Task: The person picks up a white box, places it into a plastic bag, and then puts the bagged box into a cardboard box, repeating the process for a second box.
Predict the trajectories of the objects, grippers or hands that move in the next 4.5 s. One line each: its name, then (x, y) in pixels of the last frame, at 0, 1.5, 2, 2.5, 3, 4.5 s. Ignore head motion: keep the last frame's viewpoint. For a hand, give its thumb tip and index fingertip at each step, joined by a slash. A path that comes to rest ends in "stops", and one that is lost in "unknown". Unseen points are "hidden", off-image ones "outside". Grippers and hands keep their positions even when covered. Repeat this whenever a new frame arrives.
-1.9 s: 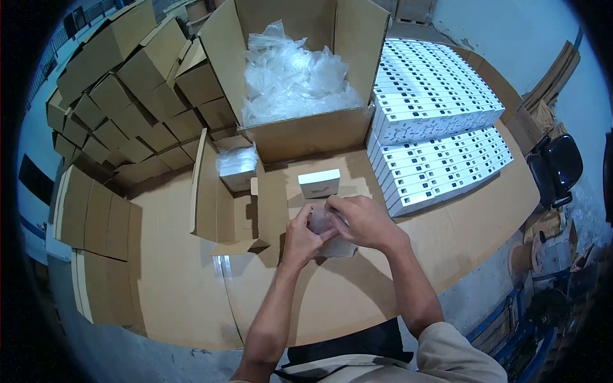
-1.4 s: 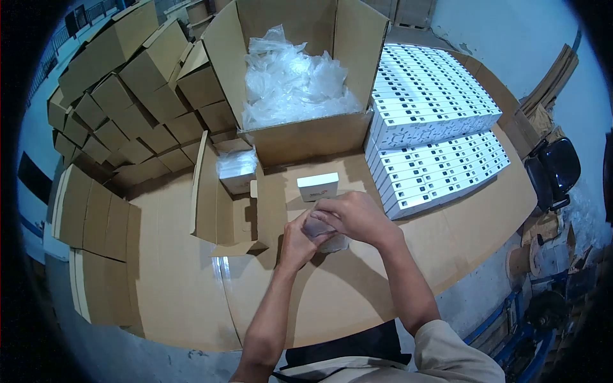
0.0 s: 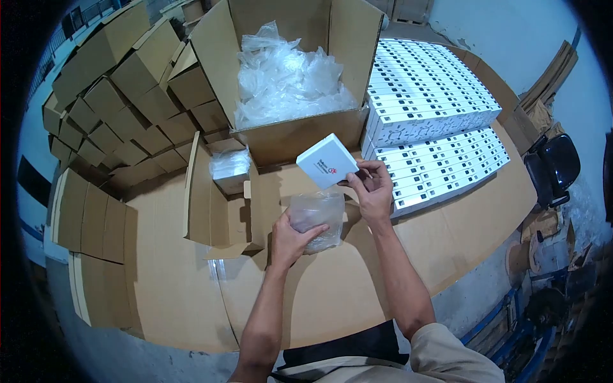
small white box with red logo: (327, 162) (322, 197) (307, 193) (310, 213) (314, 216) (316, 212)
left hand: (325, 227)/(309, 207) (306, 209)/(308, 205) (283, 201)/(296, 199) (281, 199)/(293, 191) (280, 199)/(295, 190) (299, 203)/(292, 207)
right hand: (348, 176)/(357, 165) (340, 189)/(345, 178) (322, 210)/(326, 172) (325, 205)/(325, 193) (331, 198)/(328, 195) (331, 199)/(335, 199)

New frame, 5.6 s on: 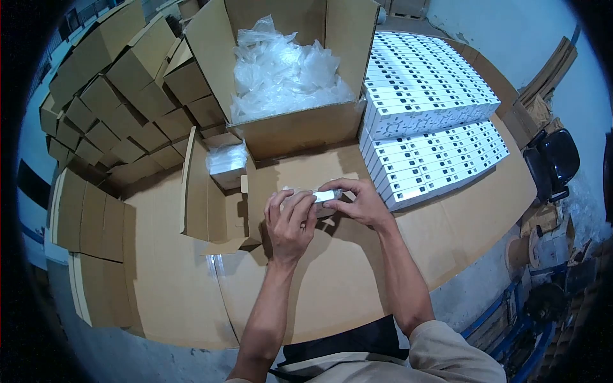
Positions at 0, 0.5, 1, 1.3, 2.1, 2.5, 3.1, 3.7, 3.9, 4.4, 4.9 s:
small white box with red logo: (318, 204) (318, 204) (313, 205) (319, 189) (228, 162) (222, 172) (229, 182) stops
clear plastic bag: (318, 204) (318, 204) (313, 205) (317, 189) (225, 162) (220, 171) (228, 180) stops
left hand: (312, 208)/(310, 198) (311, 208)/(305, 197) (309, 205)/(297, 188) (311, 220)/(280, 193) (315, 268)/(297, 241) (315, 268)/(298, 240) (282, 309)/(269, 297) outside outside outside (287, 375)/(269, 369)
right hand: (327, 205)/(322, 191) (327, 208)/(324, 191) (329, 207)/(324, 195) (333, 191)/(333, 178) (250, 166)/(247, 153) (239, 172)/(231, 163) (259, 181)/(238, 171) (288, 189)/(273, 166) (284, 187)/(269, 165) (291, 185)/(273, 166) (296, 186)/(283, 163)

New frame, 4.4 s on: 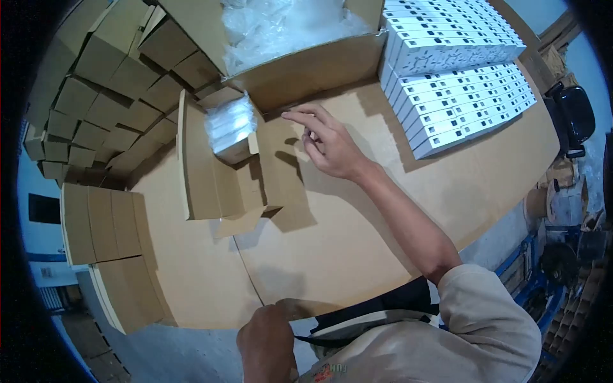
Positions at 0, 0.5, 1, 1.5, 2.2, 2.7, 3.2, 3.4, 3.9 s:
small white box with red logo: hidden hidden hidden hidden (444, 149) (438, 165) (352, 137) (326, 139) (326, 121)
left hand: outside outside (332, 182)/(323, 162) (331, 180)/(327, 162) (331, 173)/(326, 157) (332, 161)/(326, 150) (317, 151)/(306, 139) (298, 144)/(300, 140) (314, 141)/(301, 125)
right hand: (309, 136)/(284, 116) (315, 137)/(296, 112) (331, 133)/(313, 107) (451, 123)/(454, 90) (442, 172)/(448, 145) (448, 179)/(450, 161) (364, 147)/(361, 128) (339, 146)/(333, 129) (350, 133)/(355, 123)

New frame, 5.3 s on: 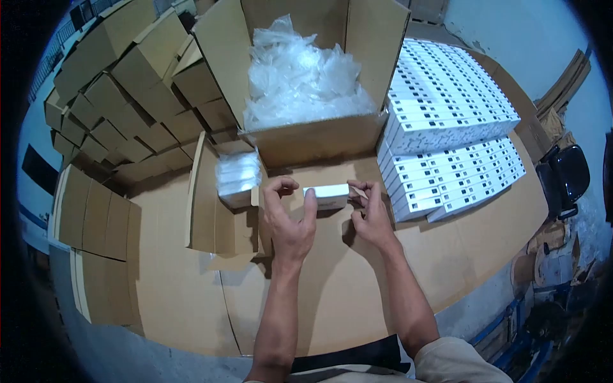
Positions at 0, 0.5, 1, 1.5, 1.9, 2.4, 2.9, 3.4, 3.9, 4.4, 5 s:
clear plastic bag: hidden hidden hidden hidden hidden (318, 47) (303, 115) (334, 235) (333, 230) (336, 240) (340, 255)
left hand: (304, 195)/(291, 179) (338, 74)/(333, 59) (330, 65)/(326, 62) (331, 77)/(331, 62) (336, 88)/(351, 79) (311, 31)/(309, 37) (284, 117)/(290, 106) (322, 226)/(323, 227) (317, 222)/(317, 221) (315, 221)/(316, 225) (312, 227)/(312, 217)
right hand: (356, 210)/(359, 185) (356, 209)/(357, 186) (354, 210)/(355, 187) (354, 210)/(354, 187) (354, 210)/(353, 187) (355, 210)/(353, 187) (365, 221)/(368, 196) (334, 241)/(341, 222) (357, 220)/(356, 219) (349, 224)/(348, 227) (348, 226)/(350, 226)

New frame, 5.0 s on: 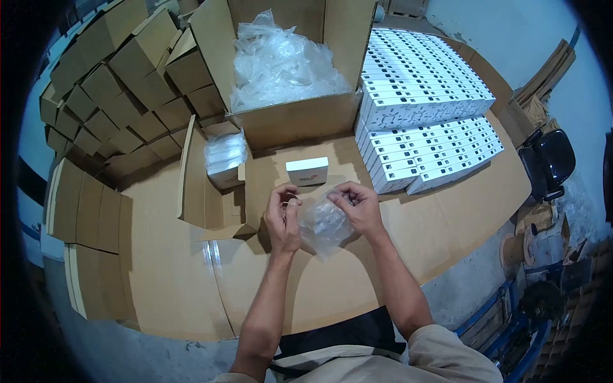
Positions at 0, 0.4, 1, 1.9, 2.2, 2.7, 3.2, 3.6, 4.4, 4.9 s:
clear plastic bag: (324, 224) (327, 227) (321, 210) (318, 213) (315, 213) (317, 216) (319, 219) (316, 220) (321, 226) (322, 221)
left hand: (296, 197)/(295, 189) (314, 202)/(313, 208) (288, 193)/(291, 196) (282, 193)/(286, 194) (284, 192)/(285, 195) (317, 206)/(295, 190) (321, 207)/(300, 191) (312, 208)/(297, 195) (326, 218)/(309, 198) (330, 220)/(313, 197)
right hand: (329, 195)/(331, 196) (332, 193)/(335, 191) (340, 182)/(338, 185) (343, 182)/(340, 180) (336, 184)/(336, 197) (333, 191)/(338, 181) (328, 199)/(331, 191) (326, 208)/(324, 201) (315, 212)/(310, 204) (317, 204)/(312, 197)

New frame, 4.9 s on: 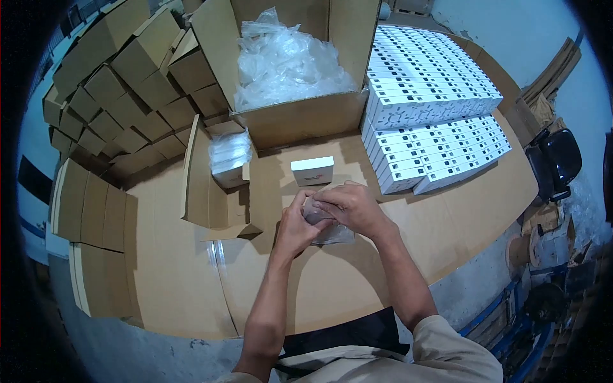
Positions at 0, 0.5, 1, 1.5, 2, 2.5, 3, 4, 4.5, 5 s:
small white box with red logo: (312, 170) (312, 170) (317, 164) (326, 149) (319, 169) (323, 173) (323, 177) (313, 174) (314, 195) (315, 202)
clear plastic bag: (328, 221) (321, 211) (320, 211) (317, 209) (317, 210) (316, 212) (318, 212) (318, 206) (315, 202) (315, 200)
left hand: (335, 220)/(318, 197) (328, 218)/(305, 193) (327, 218)/(306, 192) (324, 215)/(305, 192) (323, 213)/(305, 194) (323, 214)/(307, 196) (325, 216)/(308, 194) (286, 185)/(298, 184) (284, 183)/(299, 178) (282, 184)/(301, 177)
right hand: (322, 204)/(317, 197) (340, 166)/(334, 153) (332, 170)/(333, 153) (345, 161)/(352, 154) (343, 167)/(348, 161) (346, 167)/(351, 160) (344, 167)/(349, 159) (324, 194)/(331, 152) (328, 190)/(327, 173) (332, 188)/(330, 183)

